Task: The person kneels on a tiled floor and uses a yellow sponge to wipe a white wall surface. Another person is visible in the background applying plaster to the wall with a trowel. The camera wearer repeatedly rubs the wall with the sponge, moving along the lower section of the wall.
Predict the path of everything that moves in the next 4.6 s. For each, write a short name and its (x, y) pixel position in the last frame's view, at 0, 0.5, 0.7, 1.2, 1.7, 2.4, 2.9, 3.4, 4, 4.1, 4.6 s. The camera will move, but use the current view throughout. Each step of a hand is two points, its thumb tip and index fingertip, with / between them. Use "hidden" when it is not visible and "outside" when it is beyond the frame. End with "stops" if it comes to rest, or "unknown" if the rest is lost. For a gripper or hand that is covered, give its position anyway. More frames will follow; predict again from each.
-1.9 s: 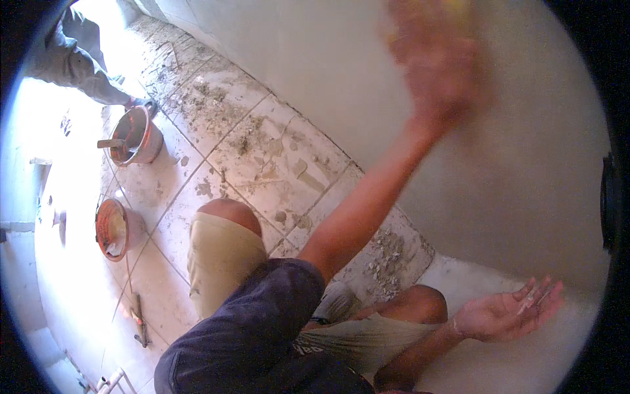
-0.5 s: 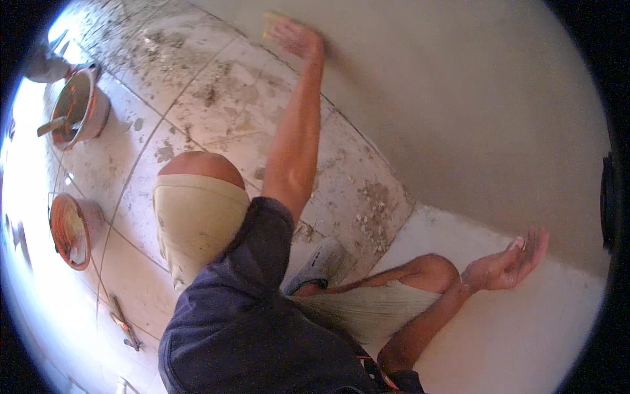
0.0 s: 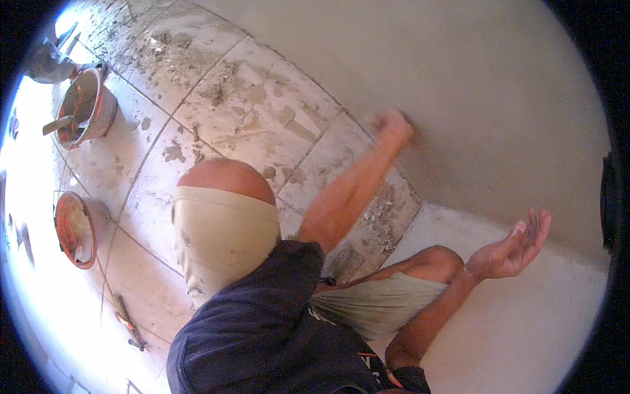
yellow sponge: (378, 121) (351, 101) (378, 129) (304, 64) (355, 102) (437, 198) (341, 108) (431, 191) (359, 47) (376, 53) (310, 69)
left hand: (384, 109)/(367, 108) (364, 97)/(350, 95) (375, 109)/(363, 110) (323, 64)/(308, 59) (366, 92)/(352, 85) (415, 176)/(406, 174) (370, 109)/(355, 103) (437, 194)/(429, 181) (384, 56)/(356, 39) (396, 65)/(368, 43) (325, 66)/(308, 65)
right hand: (526, 224)/(546, 216) (527, 229)/(546, 219) (523, 217)/(542, 205) (515, 205)/(533, 196) (517, 217)/(536, 207) (530, 269)/(545, 263) (528, 275)/(544, 268) (528, 267)/(542, 259) (533, 250)/(549, 238) (532, 237)/(549, 223) (514, 190)/(528, 177)

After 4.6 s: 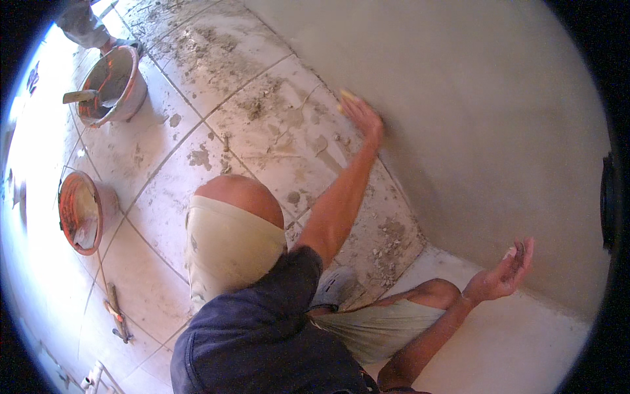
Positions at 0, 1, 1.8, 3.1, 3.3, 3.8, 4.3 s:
yellow sponge: (348, 101) (405, 126) (382, 122) (443, 96) (448, 124) (461, 136) (483, 139)
left hand: (363, 103)/(347, 97) (414, 120)/(393, 103) (397, 116)/(379, 99) (456, 135)/(452, 105) (457, 145)/(456, 117) (466, 148)/(469, 119) (498, 156)/(509, 127)
right hand: (515, 252)/(529, 242) (515, 253)/(527, 243) (511, 256)/(525, 246) (512, 268)/(529, 258) (513, 265)/(529, 254) (509, 257)/(524, 246) (513, 267)/(528, 257)

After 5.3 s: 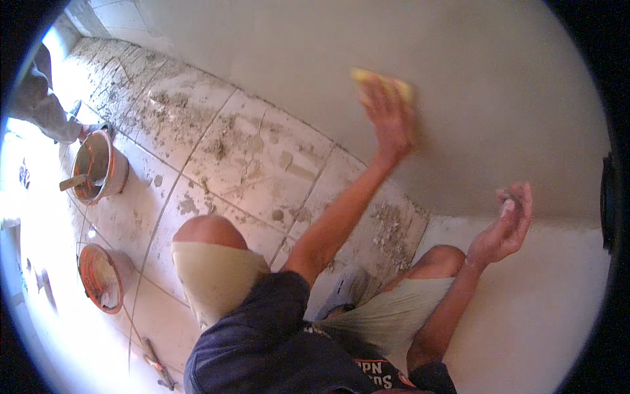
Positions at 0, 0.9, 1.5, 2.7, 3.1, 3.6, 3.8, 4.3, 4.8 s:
yellow sponge: (385, 91) (377, 90) (422, 193) (367, 157) (266, 93) (312, 121) (277, 96) (438, 206) (318, 115)
left hand: (413, 102)/(396, 73) (399, 102)/(373, 83) (419, 185)/(411, 173) (376, 155)/(365, 143) (293, 99)/(276, 94) (342, 126)/(327, 116) (328, 112)/(311, 105) (454, 215)/(445, 203) (346, 122)/(333, 111)
right hand: (512, 205)/(525, 189) (530, 238)/(545, 221) (537, 263)/(550, 247) (531, 241)/(544, 224) (526, 228)/(539, 209) (531, 237)/(545, 221) (541, 264)/(555, 250) (544, 285)/(559, 275) (545, 273)/(554, 255)

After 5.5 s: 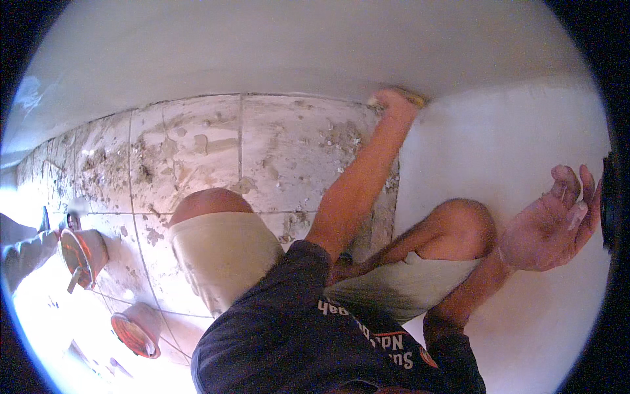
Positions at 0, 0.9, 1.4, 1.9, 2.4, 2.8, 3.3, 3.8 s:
yellow sponge: (404, 98) (279, 94) (418, 98) outside hidden hidden outside hidden
left hand: (396, 104)/(381, 95) (300, 76)/(280, 73) (422, 88)/(405, 81) unknown
right hand: (582, 208)/(593, 177) (570, 188)/(589, 151) (569, 199)/(582, 173) (572, 213)/(590, 179) (579, 225)/(595, 176) unknown

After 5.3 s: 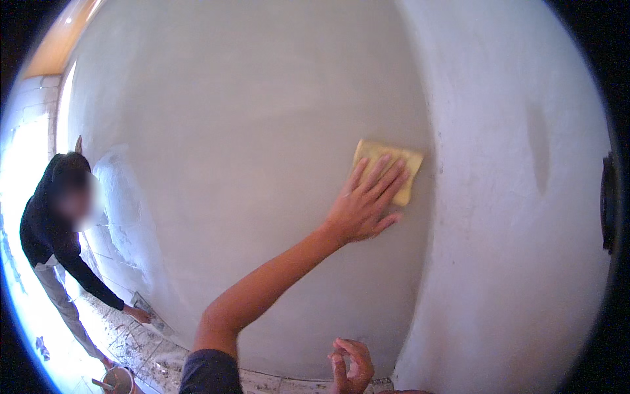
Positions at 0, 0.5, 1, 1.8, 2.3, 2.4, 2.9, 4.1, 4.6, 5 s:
yellow sponge: (387, 170) (368, 184) (380, 141) (417, 260) (407, 302) (405, 309) (394, 339) (398, 332) (373, 308) (388, 352)
left hand: (391, 200)/(392, 157) (376, 226)/(378, 177) (405, 196)/(400, 146) (418, 286)/(437, 267) (429, 220)/(437, 188) (439, 234)/(448, 204) (388, 346)/(407, 334) (392, 346)/(411, 331) (369, 327)/(384, 313) (380, 367)/(397, 356)
right hand: (328, 354)/(331, 344) (321, 352)/(328, 338) (309, 372)/(312, 360) outside/(360, 384) outside/(347, 383) outside/(346, 383) outside/(350, 393) outside/(342, 387) outside/(351, 382) outside/(344, 382)

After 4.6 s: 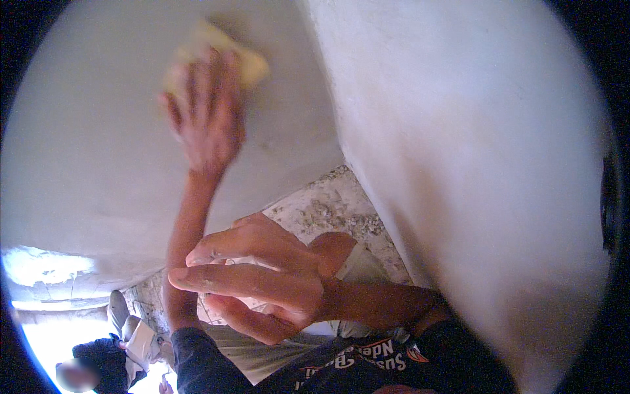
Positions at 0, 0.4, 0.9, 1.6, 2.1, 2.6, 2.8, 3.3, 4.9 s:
yellow sponge: (215, 67) (301, 120) (279, 155) (337, 177) (336, 153) (327, 110) (310, 75) (332, 173) hidden
left hand: (234, 99)/(236, 63) (305, 146)/(318, 120) (280, 187)/(289, 177) (240, 238)/(235, 225) (225, 272)/(219, 259) (225, 282)/(220, 269) (226, 279)/(220, 266) (228, 275)/(222, 262) (266, 337)/(262, 321)
right hand: (213, 296)/(184, 268) (200, 302)/(169, 275) (336, 207)/(341, 181) (325, 178)/(333, 174) (327, 149)/(336, 148) (315, 106)/(317, 103) (284, 83)/(295, 75) (321, 176)/(325, 173) unknown

